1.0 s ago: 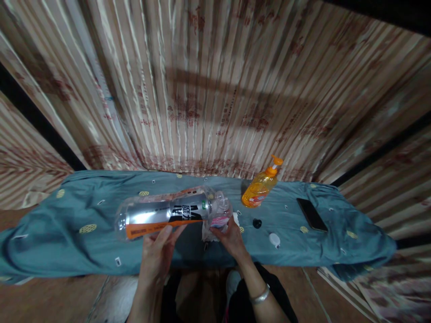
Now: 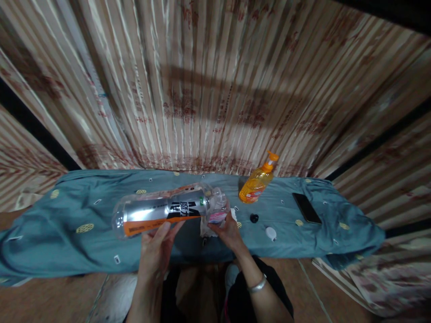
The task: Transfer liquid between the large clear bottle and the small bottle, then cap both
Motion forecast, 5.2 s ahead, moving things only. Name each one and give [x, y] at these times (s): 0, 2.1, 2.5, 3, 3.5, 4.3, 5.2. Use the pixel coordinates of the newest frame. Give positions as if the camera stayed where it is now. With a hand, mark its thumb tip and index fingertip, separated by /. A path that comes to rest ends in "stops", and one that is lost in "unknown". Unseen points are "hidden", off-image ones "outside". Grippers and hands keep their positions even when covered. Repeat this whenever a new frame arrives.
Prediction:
left hand: [170, 220]/[165, 231] [169, 220]/[160, 226] [170, 219]/[165, 223] [169, 219]/[165, 223] [169, 218]/[164, 221] [170, 219]/[163, 221] [169, 219]/[160, 229]

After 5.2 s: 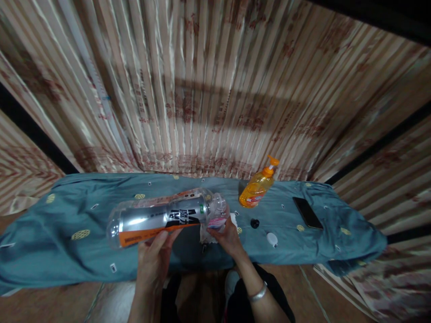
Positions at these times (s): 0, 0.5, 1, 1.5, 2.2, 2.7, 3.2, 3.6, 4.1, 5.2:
left hand: [168, 227]/[159, 237] [168, 227]/[161, 241] [168, 226]/[167, 226] [168, 226]/[163, 222] [168, 226]/[164, 234] [168, 227]/[164, 228] [167, 228]/[164, 233] [168, 227]/[162, 236] [167, 227]/[165, 229] [167, 227]/[158, 242]

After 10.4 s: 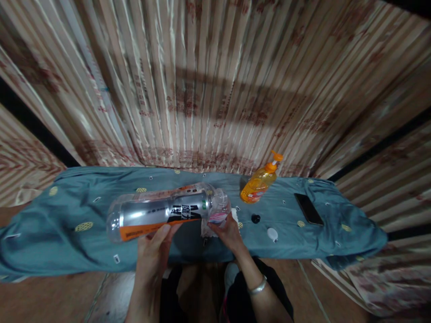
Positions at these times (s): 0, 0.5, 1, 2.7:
left hand: [169, 221]/[167, 223] [169, 221]/[167, 222] [170, 220]/[167, 214] [169, 217]/[152, 238]

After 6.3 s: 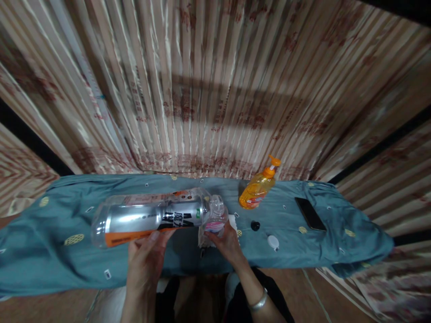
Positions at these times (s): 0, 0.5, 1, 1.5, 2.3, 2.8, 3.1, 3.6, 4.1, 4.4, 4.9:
left hand: [158, 229]/[151, 246] [164, 225]/[156, 237] [168, 227]/[159, 233] [168, 226]/[161, 226] [170, 227]/[158, 220] [170, 225]/[164, 227] [172, 225]/[162, 229] [171, 225]/[162, 230] [168, 223]/[162, 229] [171, 225]/[157, 234] [171, 226]/[156, 232]

